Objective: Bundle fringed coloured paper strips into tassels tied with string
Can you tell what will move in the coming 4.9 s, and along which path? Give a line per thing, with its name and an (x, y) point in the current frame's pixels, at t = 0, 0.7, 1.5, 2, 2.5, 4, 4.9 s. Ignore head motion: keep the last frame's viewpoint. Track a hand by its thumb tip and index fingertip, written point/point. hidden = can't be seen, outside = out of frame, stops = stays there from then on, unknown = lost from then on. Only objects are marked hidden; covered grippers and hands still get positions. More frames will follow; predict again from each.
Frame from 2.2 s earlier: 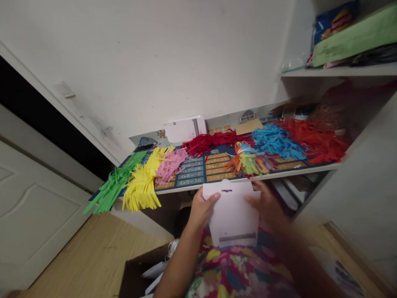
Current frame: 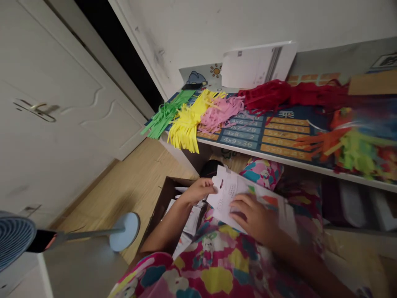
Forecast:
white printed packaging card: (248, 204) (262, 192) (272, 194) (282, 225) (272, 224) (266, 242) (261, 237)
left hand: (222, 189)/(220, 192) (236, 189)/(233, 189) (252, 189)/(243, 193) (260, 232)/(273, 234) (264, 234)/(273, 242) outside/(249, 262) outside/(265, 245)
right hand: (233, 209)/(230, 206) (238, 189)/(238, 180) (245, 191)/(245, 187) outside (311, 242)/(278, 205) (273, 247)/(259, 222) (270, 245)/(265, 238)

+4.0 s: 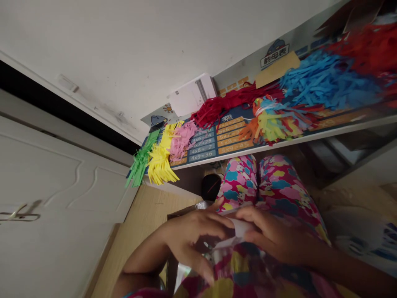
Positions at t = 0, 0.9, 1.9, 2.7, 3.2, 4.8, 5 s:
white printed packaging card: (231, 233) (228, 232) (228, 223) (259, 196) (269, 190) (275, 206) (272, 208)
left hand: outside/(220, 258) (227, 297)/(226, 236) (232, 231)/(236, 224) (241, 185)/(223, 168) (242, 181)/(231, 170) (243, 196)/(239, 187) (248, 190)/(232, 190)
right hand: (242, 234)/(231, 218) (241, 234)/(243, 230) (233, 222)/(238, 226) (286, 192)/(292, 194) (290, 189)/(286, 188) (299, 206)/(325, 199) unknown

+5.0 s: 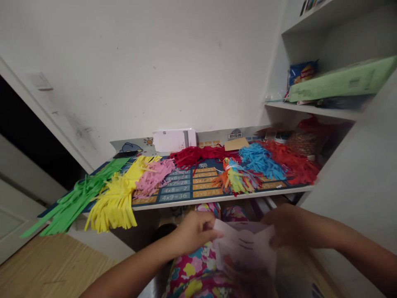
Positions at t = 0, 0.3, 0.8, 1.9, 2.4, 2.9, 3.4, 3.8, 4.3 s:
white printed packaging card: (245, 255) (244, 248) (240, 237) (222, 232) (226, 233) (228, 232) (226, 236) (227, 258) (228, 284)
left hand: (226, 235)/(210, 237) (222, 221)/(215, 220) (219, 226)/(221, 222) (198, 221)/(193, 221) (198, 226)/(191, 225) (201, 227)/(194, 229) (197, 227)/(192, 228) (203, 237)/(207, 244) (234, 259)/(236, 269)

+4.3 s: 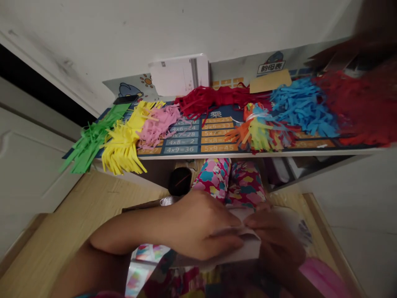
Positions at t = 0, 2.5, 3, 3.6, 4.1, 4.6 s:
white printed packaging card: (230, 247) (245, 206) (242, 210) (242, 211) (232, 197) (220, 184)
left hand: (242, 236)/(242, 244) (213, 203)/(217, 203) (215, 215)/(216, 205) (211, 210)/(216, 207) (204, 209)/(211, 209) (209, 210)/(204, 211)
right hand: (252, 239)/(254, 236) (256, 211)/(255, 202) (262, 207)/(261, 201) (284, 205)/(282, 205) (262, 216)/(262, 218) unknown

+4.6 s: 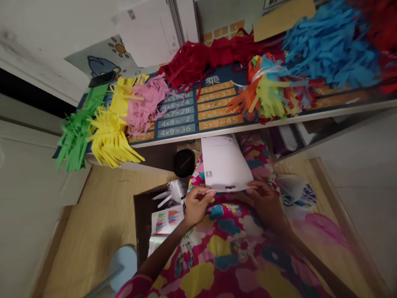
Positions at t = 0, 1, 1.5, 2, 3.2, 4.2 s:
white printed packaging card: (224, 164) (225, 163) (224, 163) (225, 162) (221, 162) (215, 165)
left hand: (215, 191)/(210, 192) (218, 188)/(218, 199) (219, 190)/(218, 201) (221, 192)/(218, 194) (224, 183)/(219, 179) (212, 186)/(210, 186)

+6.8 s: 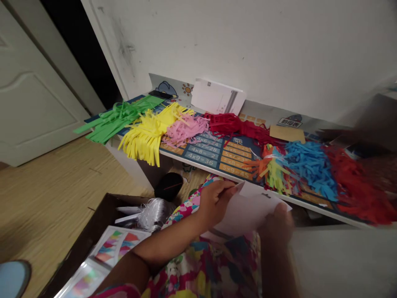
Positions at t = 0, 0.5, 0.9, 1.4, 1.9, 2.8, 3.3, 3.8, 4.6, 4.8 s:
white printed packaging card: (245, 213) (244, 213) (241, 212) (236, 216) (234, 218) (246, 224) (250, 216) (244, 222) (241, 219) (240, 218)
left hand: (234, 187)/(237, 191) (229, 189)/(234, 194) (231, 184)/(233, 193) (225, 184)/(223, 192) (234, 201)/(229, 202) (245, 202)/(238, 201) (232, 184)/(228, 187) (221, 175)/(218, 173) (212, 175)/(210, 172) (210, 176)/(207, 170)

